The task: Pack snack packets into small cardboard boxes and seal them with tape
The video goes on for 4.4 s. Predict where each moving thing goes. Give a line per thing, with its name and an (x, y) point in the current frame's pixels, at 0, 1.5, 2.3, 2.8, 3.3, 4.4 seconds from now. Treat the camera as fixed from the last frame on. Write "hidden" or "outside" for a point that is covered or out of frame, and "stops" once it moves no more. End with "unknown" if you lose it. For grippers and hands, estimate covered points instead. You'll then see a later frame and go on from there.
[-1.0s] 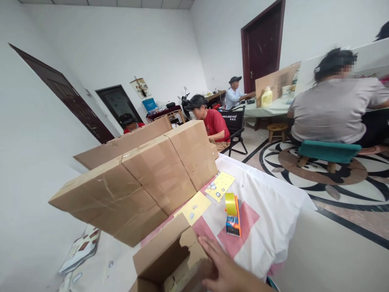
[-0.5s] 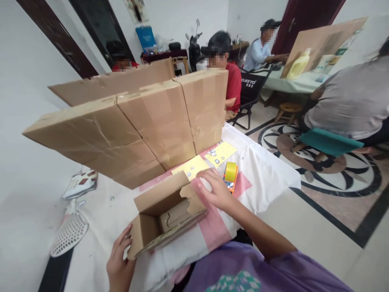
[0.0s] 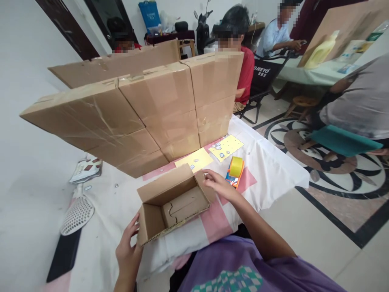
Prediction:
white Super Meal snack packet: (87, 170) hidden hidden (172, 198) (178, 203) (176, 202)

